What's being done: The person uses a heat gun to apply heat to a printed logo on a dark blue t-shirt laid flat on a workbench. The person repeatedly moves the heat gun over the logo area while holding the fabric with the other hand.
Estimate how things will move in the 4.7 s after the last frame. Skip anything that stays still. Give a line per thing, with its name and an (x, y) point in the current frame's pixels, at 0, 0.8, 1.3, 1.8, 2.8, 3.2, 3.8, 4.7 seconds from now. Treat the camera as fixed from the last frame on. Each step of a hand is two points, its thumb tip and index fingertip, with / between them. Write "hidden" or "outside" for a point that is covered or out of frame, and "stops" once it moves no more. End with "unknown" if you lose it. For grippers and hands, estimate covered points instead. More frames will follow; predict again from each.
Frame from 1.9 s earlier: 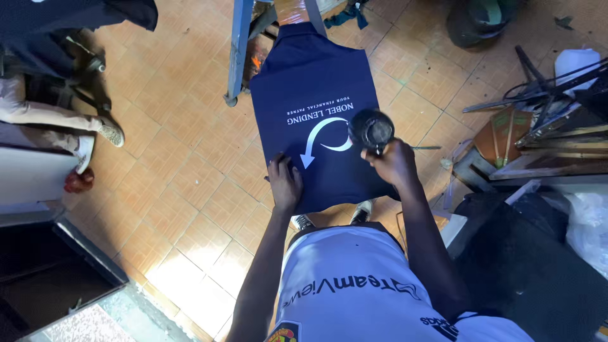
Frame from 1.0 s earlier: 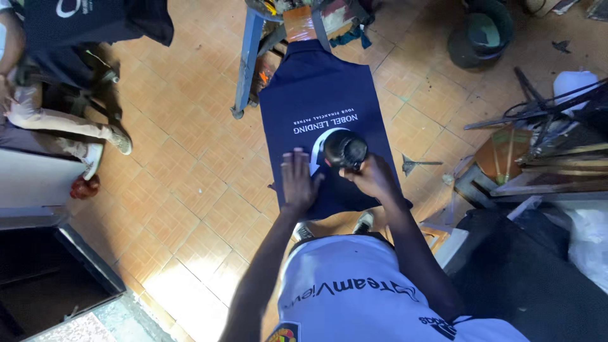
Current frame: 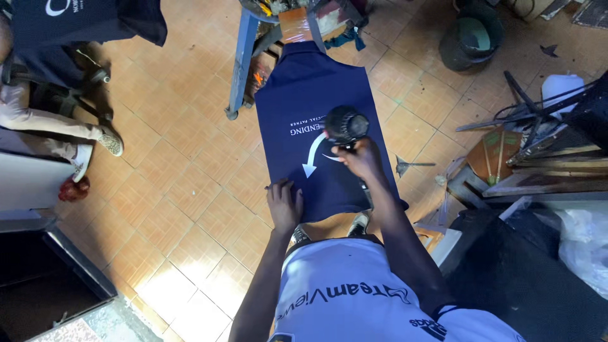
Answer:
black hair dryer (heat gun): (346, 126) (297, 125) (380, 111) (364, 114) (343, 146) (318, 165) (343, 167) (400, 111)
navy printed t-shirt: (322, 136) (322, 136) (322, 136) (322, 136) (301, 136) (103, 34) stops
navy printed t-shirt: hidden hidden hidden hidden hidden hidden (475, 62) (339, 130)
left hand: (301, 191)/(294, 184) (297, 177)/(281, 162) (344, 166)/(336, 141) (288, 185)/(286, 177) (307, 186)/(306, 180) (283, 176)/(302, 170) (313, 177)/(327, 171) (315, 190)/(317, 179)
right hand: (334, 151)/(340, 155) (291, 151)/(297, 148) (361, 136)/(363, 135) (352, 138)/(357, 143) (330, 173)/(336, 175) (308, 191)/(310, 191) (335, 194)/(337, 190) (391, 142)/(394, 143)

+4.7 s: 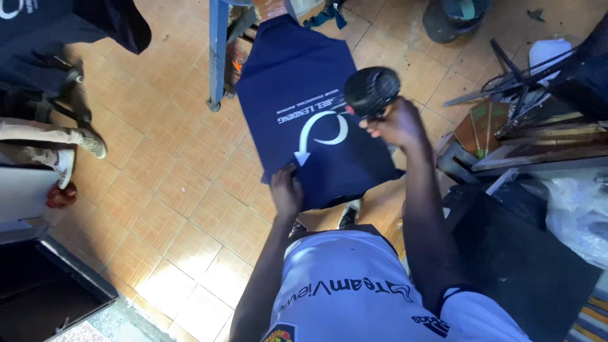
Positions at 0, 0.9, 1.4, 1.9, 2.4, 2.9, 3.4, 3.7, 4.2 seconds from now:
black hair dryer (heat gun): (371, 92) (325, 137) (341, 103) (303, 133) (275, 122) (323, 99) (331, 80) (270, 104) (323, 88)
navy printed t-shirt: (313, 116) (301, 119) stops
left hand: (295, 180)/(296, 169) (281, 180)/(275, 170) (279, 180)/(273, 170) (274, 179)/(273, 173) (271, 176)/(269, 164) (269, 176)/(268, 166) (271, 175)/(264, 162) (270, 176)/(264, 163) (268, 178)/(268, 167)
right hand: (364, 126)/(367, 126) (333, 159)/(342, 160) (341, 128)/(349, 128) (312, 156)/(321, 158) (277, 144)/(290, 146) (321, 125)/(332, 128) (330, 107)/(334, 111) (276, 125)/(291, 129) (320, 109)/(331, 110)

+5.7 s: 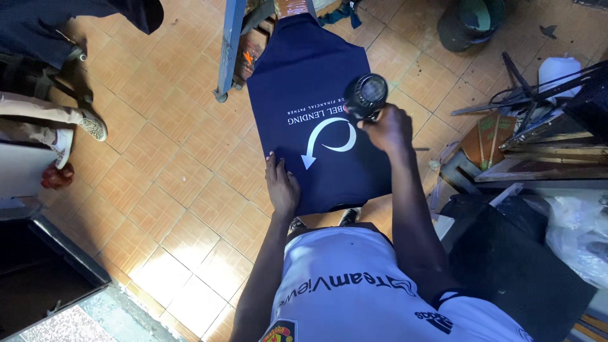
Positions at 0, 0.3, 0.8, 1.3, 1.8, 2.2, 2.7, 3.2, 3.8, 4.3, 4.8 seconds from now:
black hair dryer (heat gun): (365, 97) (300, 112) (338, 90) (337, 115) (317, 131) (373, 127) (340, 137) (366, 136) (340, 139) (358, 137) (347, 141)
navy printed t-shirt: (320, 119) (320, 119) (320, 119) (320, 119) (320, 119) (320, 119) (320, 119) (320, 119) (320, 119) (321, 122) (290, 132)
left hand: (290, 174)/(284, 159) (290, 174)/(284, 159) (290, 174)/(284, 160) (286, 173)/(280, 160) (284, 176)/(269, 161) (297, 174)/(275, 160) (309, 167)/(283, 152) (323, 188)/(296, 164) (285, 194)/(273, 182) (281, 182)/(285, 174) (288, 179)/(289, 175)
right hand: (361, 123)/(375, 119) (300, 129)/(314, 133) (334, 111)/(349, 122) (336, 140)/(348, 148) (318, 156)/(330, 136) (373, 155)/(381, 152) (341, 160)/(352, 161) (363, 161)/(374, 157) (339, 154)/(361, 172) (352, 149)/(378, 168) (349, 166)/(359, 159)

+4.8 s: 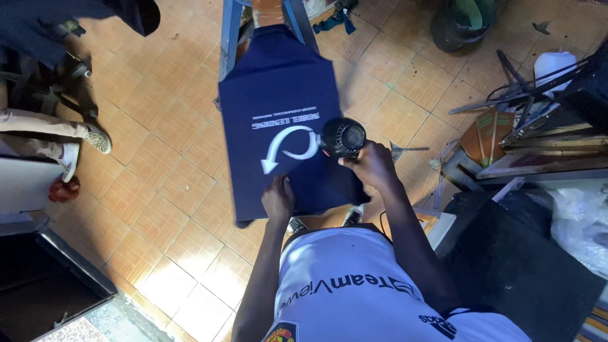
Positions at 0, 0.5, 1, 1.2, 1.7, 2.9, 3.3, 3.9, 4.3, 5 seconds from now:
black hair dryer (heat gun): (342, 139) (321, 156) (346, 158) (360, 161) (377, 118) (357, 106) (337, 108) (316, 153) (306, 147) (338, 93)
navy printed t-shirt: (285, 130) (115, 53) (115, 53) (115, 53) (115, 53) hidden hidden hidden hidden hidden
navy printed t-shirt: hidden (507, 28) (507, 28) (507, 28) (333, 113) (315, 120) stops
left hand: (287, 179)/(288, 175) (281, 154)/(296, 151) (305, 153)/(314, 151) (321, 155)/(328, 159) (297, 174)/(298, 164) (284, 181)/(285, 172) (285, 180)/(286, 172) (285, 184)/(282, 170) (284, 180)/(278, 164) (297, 177)/(288, 163)
right hand: (345, 163)/(355, 156) (315, 179)/(315, 173) (344, 183)/(345, 175) (355, 170)/(361, 166) (375, 140)/(388, 143) (359, 133)/(367, 127) (340, 134)/(349, 127) (328, 171)/(336, 165) (315, 163)/(326, 164) (339, 122)/(350, 114)

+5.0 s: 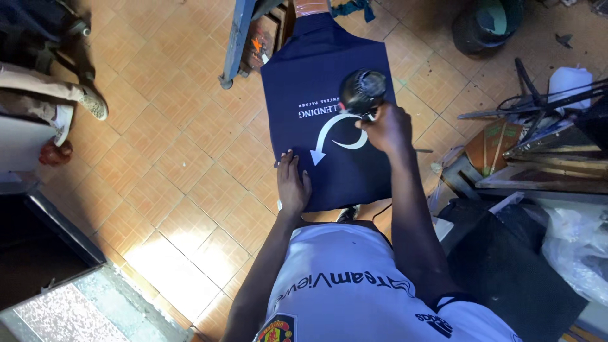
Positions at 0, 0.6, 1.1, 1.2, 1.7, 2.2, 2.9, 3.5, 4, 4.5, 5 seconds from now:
black hair dryer (heat gun): (362, 92) (354, 82) (313, 102) (333, 100) (371, 101) (303, 98) (376, 105) (328, 147) (382, 125) (370, 123) (344, 135)
left hand: (305, 172)/(298, 157) (302, 166)/(297, 159) (297, 167)/(293, 161) (298, 166)/(293, 161) (299, 167)/(295, 162) (303, 169)/(299, 164) (306, 166)/(303, 162) (286, 161)/(276, 148) (307, 158)/(293, 143) (346, 183)/(329, 151) (354, 209)/(346, 194)
right hand: (359, 123)/(371, 115) (355, 111)/(363, 103) (317, 125)/(326, 120) (334, 127)/(345, 123) (366, 129)/(375, 124) (310, 123)/(322, 126) (372, 133)/(381, 127) (339, 163)/(348, 160) (383, 154)/(392, 146) (373, 150)/(381, 144) (347, 160)/(360, 158)

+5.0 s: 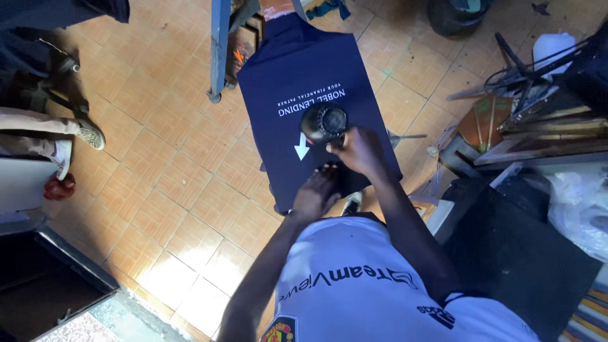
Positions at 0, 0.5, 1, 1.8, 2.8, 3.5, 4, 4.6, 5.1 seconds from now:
black hair dryer (heat gun): (324, 124) (352, 136) (337, 149) (342, 156) (370, 128) (357, 130) (359, 96) (316, 137) (294, 109)
navy printed t-shirt: (313, 110) (312, 112) (293, 119) (73, 15) stops
navy printed t-shirt: hidden hidden hidden outside (325, 108) (313, 111) stops
left hand: (346, 197)/(337, 184) (290, 176)/(285, 167) (299, 173)/(299, 171) (302, 156)/(311, 158) (306, 172)/(296, 157) (295, 172)/(285, 160) (290, 171)/(281, 158) (280, 168)/(271, 157) (291, 173)/(284, 161)
right hand: (330, 148)/(343, 145) (354, 156)/(377, 166) (333, 169)/(343, 162) (339, 183)/(342, 174) (362, 144)/(381, 166) (361, 153)/(370, 152) (362, 123)/(370, 115) (327, 155)/(336, 151) (296, 133)/(306, 130)

